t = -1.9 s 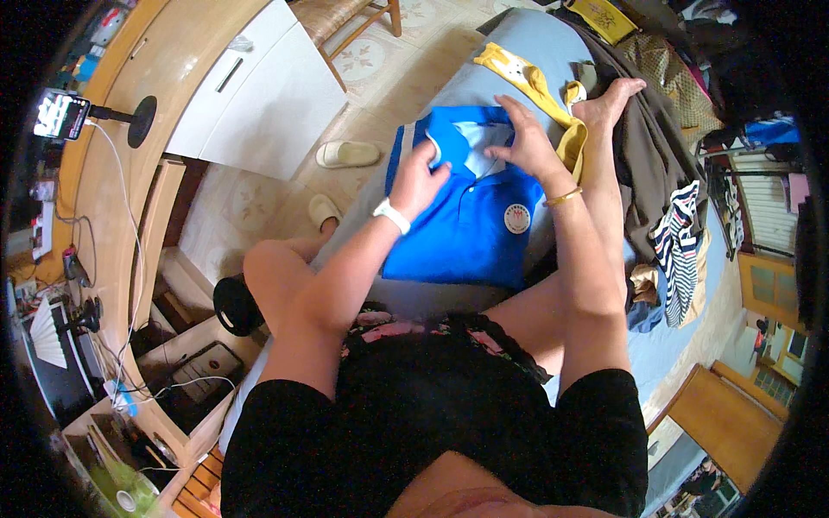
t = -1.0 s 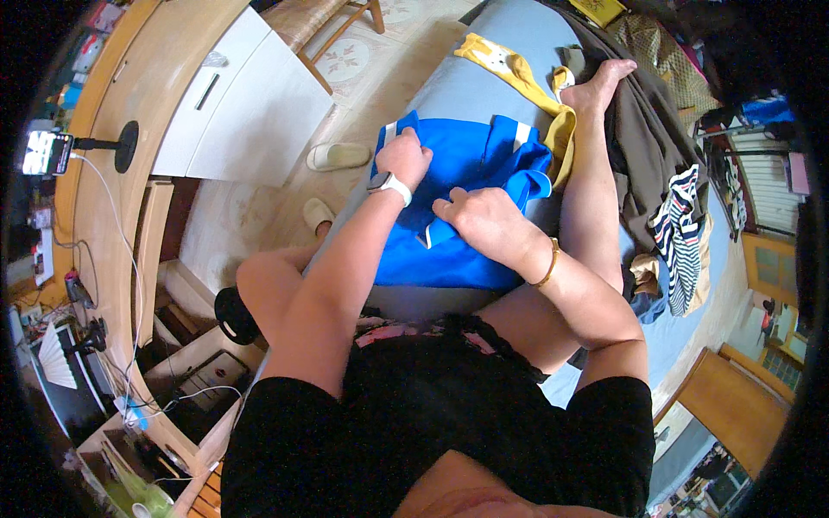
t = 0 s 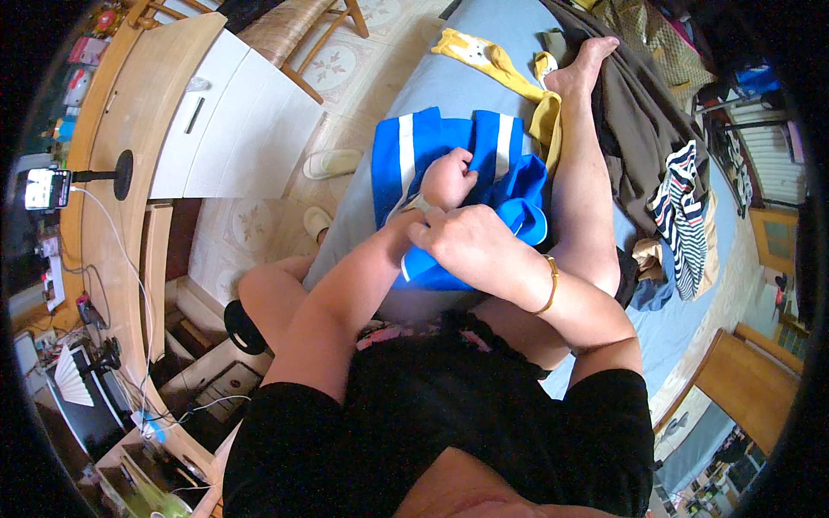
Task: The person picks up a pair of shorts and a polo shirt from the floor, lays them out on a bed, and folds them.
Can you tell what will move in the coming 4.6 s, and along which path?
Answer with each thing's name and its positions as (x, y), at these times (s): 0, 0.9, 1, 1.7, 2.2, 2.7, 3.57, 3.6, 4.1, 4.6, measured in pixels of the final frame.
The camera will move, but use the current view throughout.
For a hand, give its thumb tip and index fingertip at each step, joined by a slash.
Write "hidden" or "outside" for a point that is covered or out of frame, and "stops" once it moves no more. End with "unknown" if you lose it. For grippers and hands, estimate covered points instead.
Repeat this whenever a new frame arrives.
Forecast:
blue polo shirt: (456, 194) (437, 196) (440, 194) (440, 194) (441, 203) (440, 202) (439, 193) (440, 192) (431, 160) (439, 185)
left hand: (475, 177)/(468, 161) (369, 168)/(377, 169) (377, 161)/(377, 164) (438, 129)/(425, 123) (452, 113)/(457, 113) (462, 114)/(469, 111) (376, 205)/(368, 207) (375, 201)/(368, 204) (370, 117)/(384, 120) (390, 209)/(388, 200)
right hand: (439, 236)/(430, 230) (487, 131)/(507, 106) (496, 144)/(519, 131) (508, 143)/(503, 140) (507, 132)/(506, 138) (490, 125)/(478, 135) (508, 145)/(513, 149) (513, 146)/(519, 151) (505, 113)/(501, 113) (497, 208)/(513, 195)

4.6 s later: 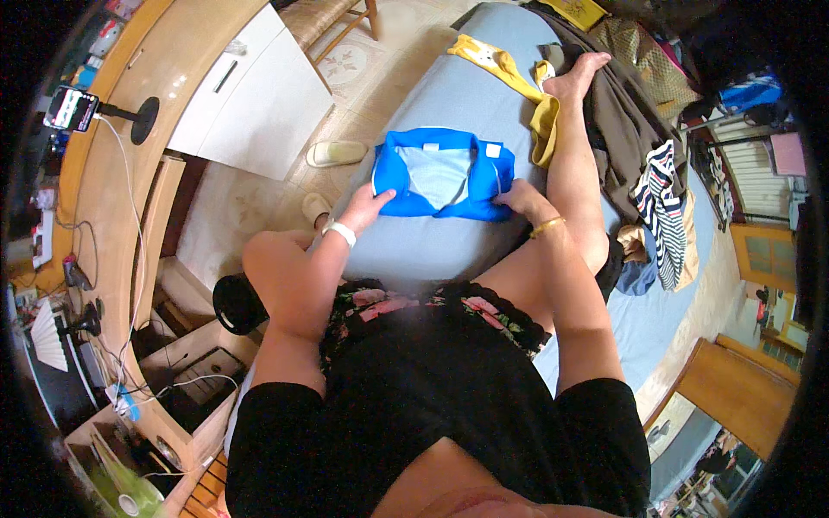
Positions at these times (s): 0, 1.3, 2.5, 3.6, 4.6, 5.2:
blue polo shirt: (442, 177) (427, 219) (425, 221) (425, 223) (400, 257) (400, 257)
left hand: (395, 194)/(393, 187) (366, 221)/(355, 210) (385, 186)/(380, 185) (374, 231)/(367, 230) (396, 516)/outside (420, 470)/(458, 455)
right hand: (494, 204)/(509, 195) (476, 181)/(488, 165) (461, 182)/(465, 182) (487, 155)/(497, 150) (570, 157)/(579, 149) (576, 155)/(577, 148)

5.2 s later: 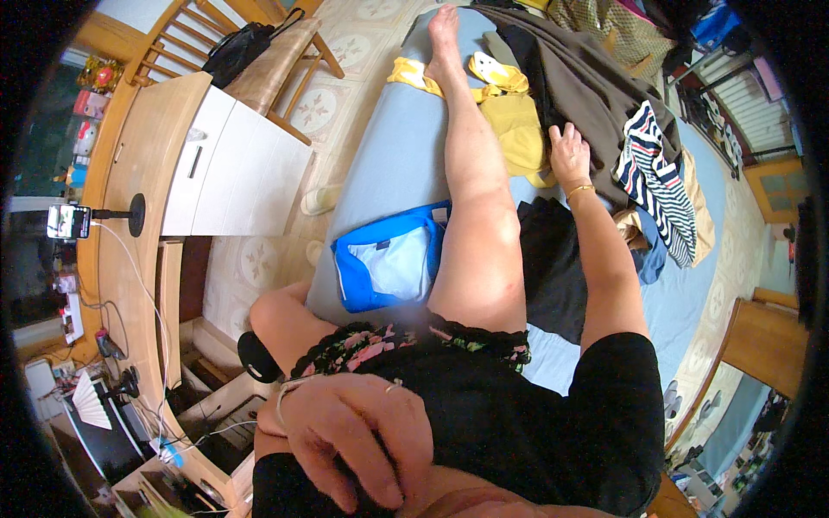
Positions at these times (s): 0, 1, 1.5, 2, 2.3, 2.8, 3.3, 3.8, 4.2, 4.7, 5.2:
blue polo shirt: (389, 260) (389, 260) (389, 260) (389, 260) (389, 260) (389, 260) (389, 260) (398, 262) (402, 183) (596, 253) (603, 247)
black shorts: (536, 84) (435, 217) (399, 237) (344, 251) (275, 222) (194, 301) (240, 319) (244, 346) (249, 337) (243, 351) (258, 397)
left hand: (343, 506)/(379, 498) (328, 228)/(360, 209) (317, 217)/(343, 199) (267, 235)/(269, 206) (160, 277)/(157, 246) (333, 271)/(294, 235) (159, 391)/(161, 363) (169, 412)/(168, 394) (163, 399)/(163, 381) (164, 426)/(155, 410) (222, 418)/(211, 415)
right hand: (559, 144)/(558, 137) (386, 319)/(376, 303) (470, 236)/(474, 204) (466, 180)/(480, 193) (396, 92)/(403, 113) (157, 269)/(169, 261) (419, 226)/(410, 185) (433, 236)/(425, 216) (500, 129)/(496, 106) (622, 246)/(628, 227) (459, 148)/(453, 135)

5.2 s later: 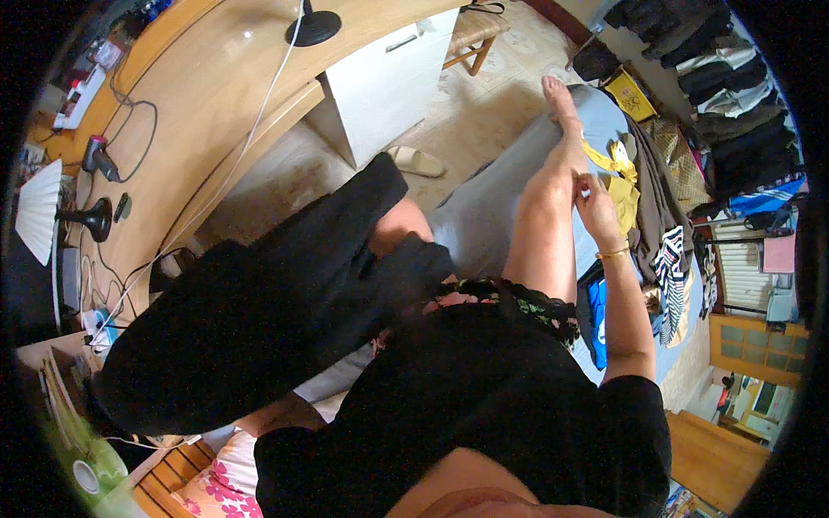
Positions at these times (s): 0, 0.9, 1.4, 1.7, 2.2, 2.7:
black shorts: (266, 317) (422, 251) (406, 242) (410, 260) (413, 257) (403, 161)
left hand: (200, 325)/(183, 315) (413, 326)/(405, 267) (345, 289)/(340, 275) (369, 311)/(367, 296) (386, 299)/(379, 294) (314, 234)/(313, 238)
right hand: (579, 193)/(579, 182) (458, 226)/(443, 211) (472, 229)/(465, 217) (482, 260)/(472, 241) (489, 262)/(487, 260) (497, 181)/(488, 174)

